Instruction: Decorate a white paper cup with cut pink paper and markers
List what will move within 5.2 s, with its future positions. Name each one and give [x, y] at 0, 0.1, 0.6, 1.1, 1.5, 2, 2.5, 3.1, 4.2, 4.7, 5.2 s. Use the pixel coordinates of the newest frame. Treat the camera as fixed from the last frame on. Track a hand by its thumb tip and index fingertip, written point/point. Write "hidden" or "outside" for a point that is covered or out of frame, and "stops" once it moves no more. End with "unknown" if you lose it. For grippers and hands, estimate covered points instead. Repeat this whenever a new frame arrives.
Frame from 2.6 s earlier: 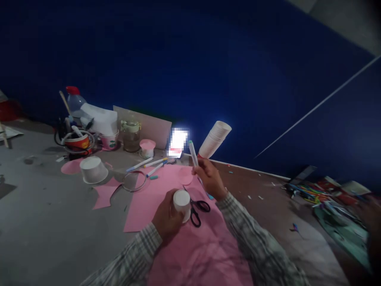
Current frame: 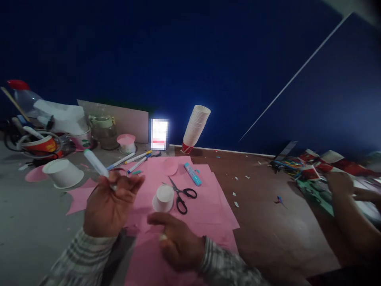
white marker with green end: [99, 168] [115, 173] [139, 187] [189, 228] [202, 184] [197, 191] [193, 198] [188, 208] stops
pale yellow marker cap: [163, 237] [180, 209] [183, 197] [185, 186] stops
left hand: [113, 173]/[121, 183] [116, 174]/[125, 183] [138, 190]/[143, 206] [179, 232]/[192, 249] [165, 208]/[158, 178] [172, 204]/[168, 185] [169, 200]/[167, 182] [168, 200]/[165, 181] [168, 200]/[167, 183] stops
right hand: [166, 238]/[159, 248] [180, 212]/[173, 216] [186, 184]/[186, 178] [196, 217]/[185, 223] [209, 186]/[200, 183] [201, 192]/[194, 185] unknown

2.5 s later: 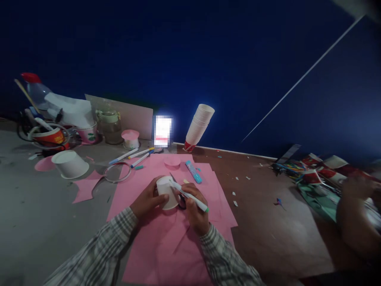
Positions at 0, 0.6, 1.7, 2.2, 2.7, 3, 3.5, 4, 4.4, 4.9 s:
white marker with green end: [194, 194] [189, 203] stops

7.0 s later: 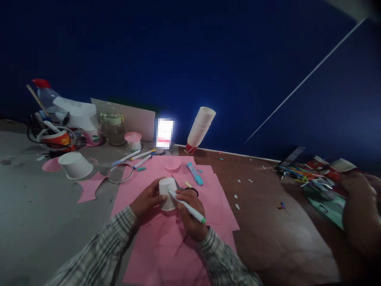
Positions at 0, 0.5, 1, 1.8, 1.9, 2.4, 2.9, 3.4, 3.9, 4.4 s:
white marker with green end: [188, 207] [192, 204] [192, 205] [192, 203] [193, 200] [192, 203] [197, 200] [189, 199] [185, 203] [189, 215]
right hand: [181, 204]/[176, 199] [185, 200]/[180, 196] [185, 201]/[181, 197] [186, 198]/[181, 195] [188, 196]/[183, 193] [186, 199]/[181, 195] [194, 197]/[188, 189] [182, 198]/[181, 184] [179, 202]/[175, 191] [182, 215]/[176, 197]

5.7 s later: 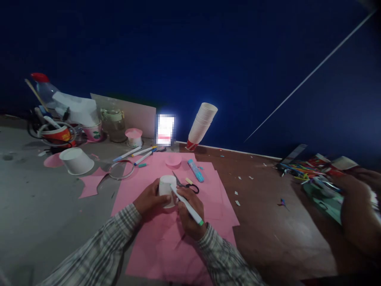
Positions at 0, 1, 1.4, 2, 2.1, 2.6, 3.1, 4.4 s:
white marker with green end: [188, 207] [188, 204] [190, 203] [192, 199] [191, 199] [189, 205] stops
right hand: [180, 204]/[177, 192] [182, 202]/[177, 192] [184, 199]/[179, 192] [187, 195]/[182, 188] [186, 195]/[182, 188] [183, 203]/[178, 192] [179, 204]/[174, 193] [181, 202]/[177, 192]

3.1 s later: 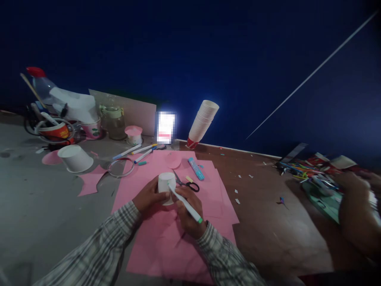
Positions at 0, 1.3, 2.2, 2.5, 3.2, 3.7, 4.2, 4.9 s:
white marker with green end: [187, 205] [189, 203] [191, 202] [191, 201] [194, 195] [188, 202] [192, 208] [189, 205]
right hand: [180, 203]/[175, 191] [182, 200]/[178, 190] [186, 197]/[181, 190] [185, 196]/[180, 189] [188, 190]/[186, 179] [180, 201]/[175, 188] [184, 203]/[177, 191] [181, 199]/[176, 190]

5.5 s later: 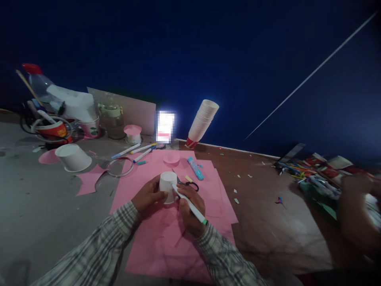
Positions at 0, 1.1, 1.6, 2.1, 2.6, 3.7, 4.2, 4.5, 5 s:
white marker with green end: [190, 205] [193, 200] [193, 201] [187, 206] [190, 203] [189, 202] [192, 198] [191, 201] [195, 201]
right hand: [182, 199]/[177, 191] [187, 194]/[181, 187] [188, 195]/[181, 189] [179, 203]/[173, 193] [183, 199]/[178, 189] [183, 198]/[177, 189] [187, 192]/[181, 186] [185, 197]/[179, 189] [191, 198]/[187, 184]

